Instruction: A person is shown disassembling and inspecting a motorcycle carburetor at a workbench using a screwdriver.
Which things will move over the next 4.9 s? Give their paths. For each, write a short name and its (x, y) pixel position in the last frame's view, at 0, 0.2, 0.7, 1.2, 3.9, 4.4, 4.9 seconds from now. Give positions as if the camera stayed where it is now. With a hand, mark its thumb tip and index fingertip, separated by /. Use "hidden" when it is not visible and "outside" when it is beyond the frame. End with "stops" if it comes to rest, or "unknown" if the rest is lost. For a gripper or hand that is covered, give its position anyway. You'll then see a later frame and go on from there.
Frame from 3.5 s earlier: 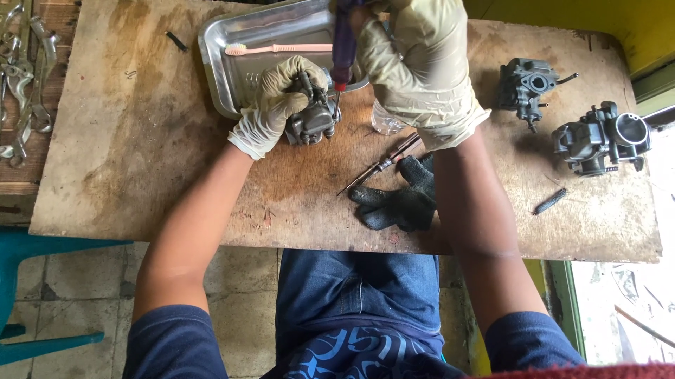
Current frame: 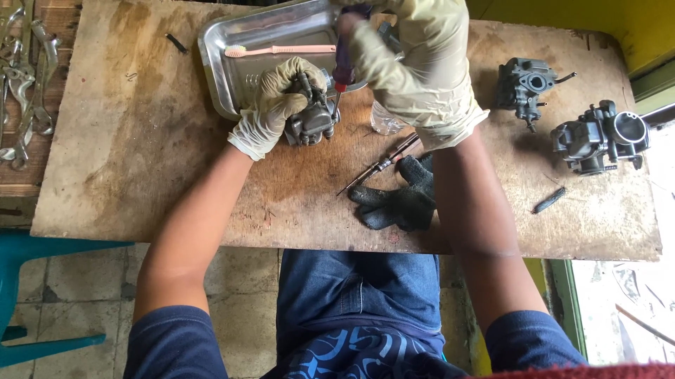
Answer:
purple-handled screwdriver: (342, 76) (341, 77) (337, 80) (337, 80) (345, 76) (352, 71) (363, 62)

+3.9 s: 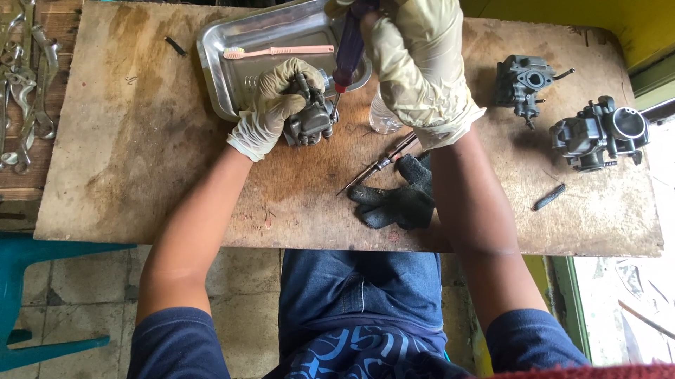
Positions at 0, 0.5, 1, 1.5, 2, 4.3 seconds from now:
purple-handled screwdriver: (343, 77) (348, 73) (359, 63) (354, 48) (354, 42) (365, 30)
left hand: (303, 96)/(316, 90) (306, 97)/(317, 82) (302, 98)/(319, 76) (302, 91)/(317, 87) (303, 93)/(304, 97) (307, 99)/(323, 81)
right hand: (384, 21)/outside outside/(342, 37) outside outside outside outside

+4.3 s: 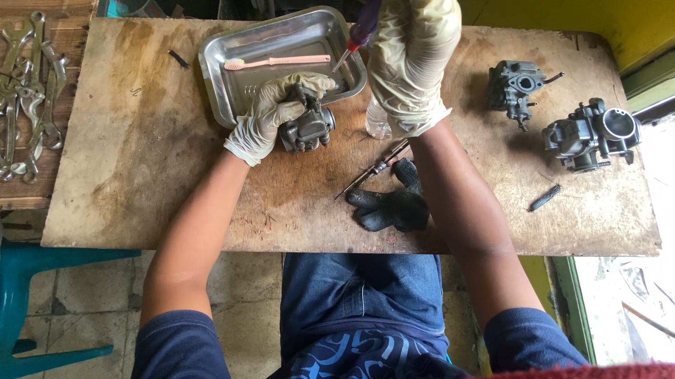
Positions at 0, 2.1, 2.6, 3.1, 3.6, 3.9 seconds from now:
purple-handled screwdriver: (356, 38) hidden hidden (356, 49) stops
gray carburetor float bowl: (308, 126) (307, 124) (305, 116) stops
left hand: (304, 104)/(320, 88) (313, 113)/(322, 92) (300, 128)/(317, 85) (274, 133)/(329, 94) (307, 134)/(328, 87) (304, 140)/(319, 85)

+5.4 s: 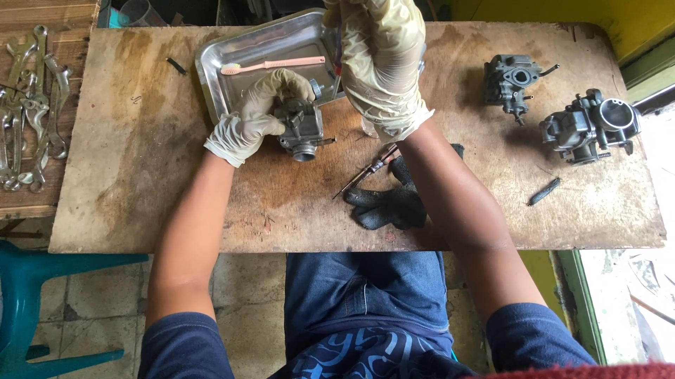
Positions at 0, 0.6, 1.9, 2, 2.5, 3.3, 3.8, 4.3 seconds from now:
purple-handled screwdriver: (339, 65) (328, 76) (326, 80) (327, 80) hidden hidden hidden hidden
gray carburetor float bowl: (301, 122) (300, 126) (301, 124) (301, 124) (293, 119) (291, 115) (285, 98) (280, 84)
left hand: (284, 126)/(300, 89) (275, 127)/(306, 109) (279, 102)/(309, 86) (280, 104)/(309, 86) (279, 116)/(303, 76) (278, 113)/(305, 81) (271, 91)/(293, 76) (264, 101)/(280, 72)
right hand: outside/(330, 11) (344, 8)/(322, 13) (332, 9)/(311, 14) (334, 9)/(311, 13) (288, 137)/(270, 105) (291, 119)/(258, 95) (286, 105)/(262, 63) (281, 101)/(264, 54)

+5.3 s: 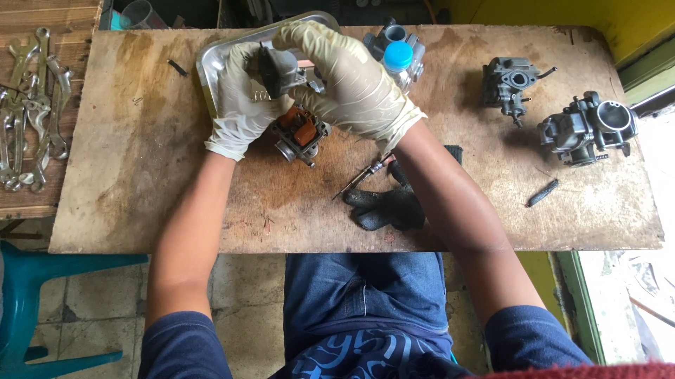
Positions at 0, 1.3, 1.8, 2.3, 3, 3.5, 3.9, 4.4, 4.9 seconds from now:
left hand: (293, 92)/(275, 56) (283, 83)/(260, 54) (283, 83)/(260, 51) (280, 85)/(263, 53) (288, 96)/(268, 55) (291, 102)/(269, 61) (287, 102)/(266, 61) (290, 103)/(259, 51) (279, 104)/(256, 56)
right hand: (282, 81)/(273, 44) (301, 66)/(283, 37) (301, 65)/(286, 41) (300, 66)/(286, 41) (294, 68)/(286, 45) (290, 77)/(283, 54) (299, 87)/(287, 70) (297, 87)/(288, 73) (285, 201)/(270, 185)

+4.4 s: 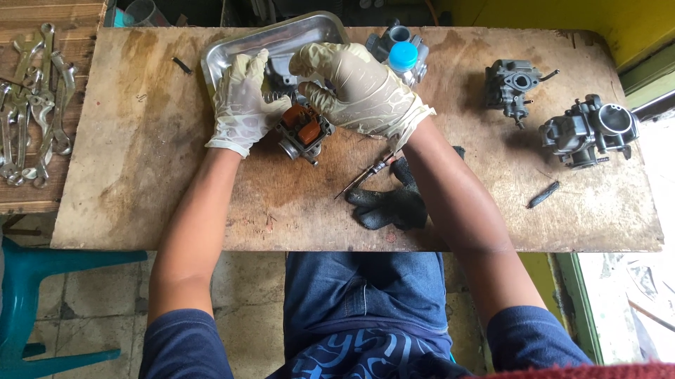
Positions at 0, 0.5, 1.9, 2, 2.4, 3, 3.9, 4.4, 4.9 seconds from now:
clear plastic bottle with blue cap: (401, 72) (401, 72) (401, 72) (401, 72) (379, 95) (400, 76) (405, 72) stops
left hand: (292, 101)/(263, 49) (282, 102)/(260, 54) (284, 101)/(268, 71) (282, 100)/(267, 74) (285, 99)/(266, 73) (285, 101)/(268, 75) (281, 100)/(267, 77) (283, 101)/(269, 73) (287, 99)/(262, 73)
right hand: (301, 85)/(293, 70) (287, 198)/(272, 182) (295, 207)/(301, 203) (313, 204)/(322, 205) (377, 81)/(400, 21) (395, 64)/outside (371, 138)/(373, 133) (342, 129)/(347, 119) (357, 120)/(346, 116)

